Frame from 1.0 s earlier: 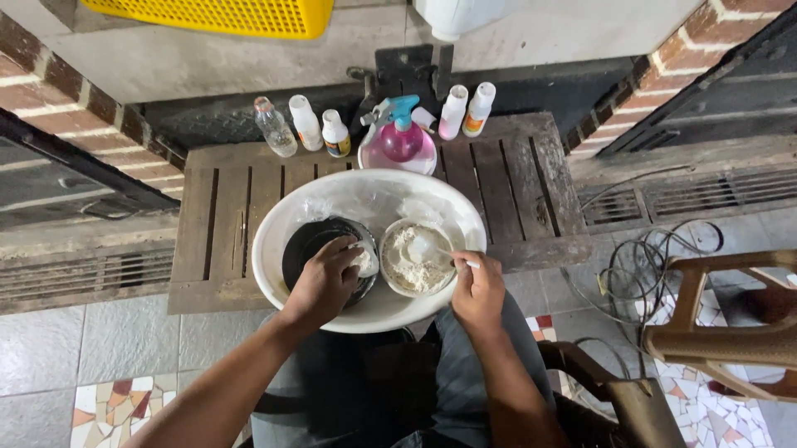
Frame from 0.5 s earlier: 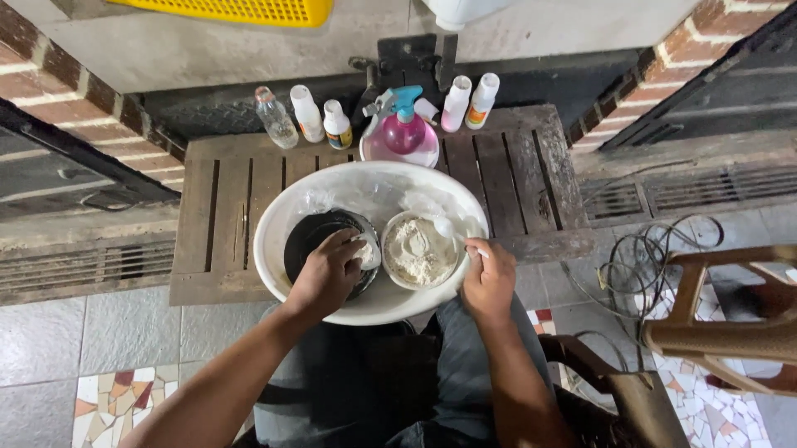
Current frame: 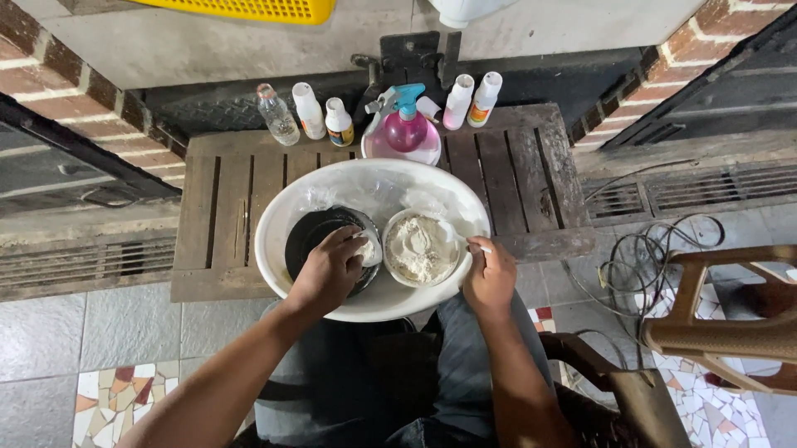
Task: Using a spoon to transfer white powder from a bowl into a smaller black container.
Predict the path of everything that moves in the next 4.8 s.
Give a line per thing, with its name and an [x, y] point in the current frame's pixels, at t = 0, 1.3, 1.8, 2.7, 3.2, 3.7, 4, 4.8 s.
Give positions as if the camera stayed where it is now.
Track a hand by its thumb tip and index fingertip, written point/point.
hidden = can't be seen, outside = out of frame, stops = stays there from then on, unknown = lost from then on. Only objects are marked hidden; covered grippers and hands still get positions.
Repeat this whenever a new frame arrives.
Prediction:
white plastic spoon: [464, 241] [381, 268] [453, 243] [443, 242] [466, 239] [465, 238] [465, 237] [460, 246]
right hand: [478, 245]/[470, 241] [387, 282]/[379, 279] [467, 245]/[462, 244] [457, 245]/[452, 243] [483, 243]/[475, 242] [479, 243]/[471, 240] [483, 242]/[474, 239] [486, 252]/[473, 250]

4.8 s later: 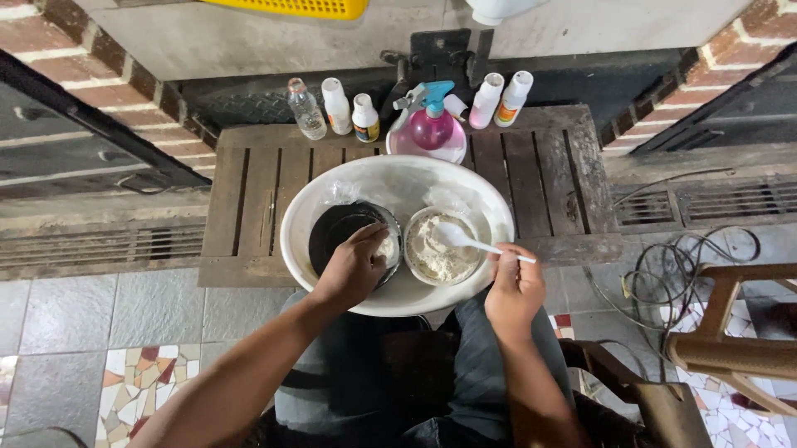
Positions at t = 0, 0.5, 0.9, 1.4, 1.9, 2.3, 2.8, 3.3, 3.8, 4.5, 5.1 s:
white plastic spoon: [483, 246] [403, 263] [441, 258] [466, 245] [467, 244] [475, 243] [482, 241] [482, 240] [490, 242] stops
right hand: [510, 254]/[497, 251] [415, 275]/[402, 269] [458, 269]/[449, 263] [483, 251]/[478, 245] [482, 249]/[478, 246] [490, 248]/[485, 246] [497, 246]/[490, 244] [499, 247]/[489, 243] [505, 248]/[497, 241] [505, 243]/[496, 241] [514, 252]/[499, 250]

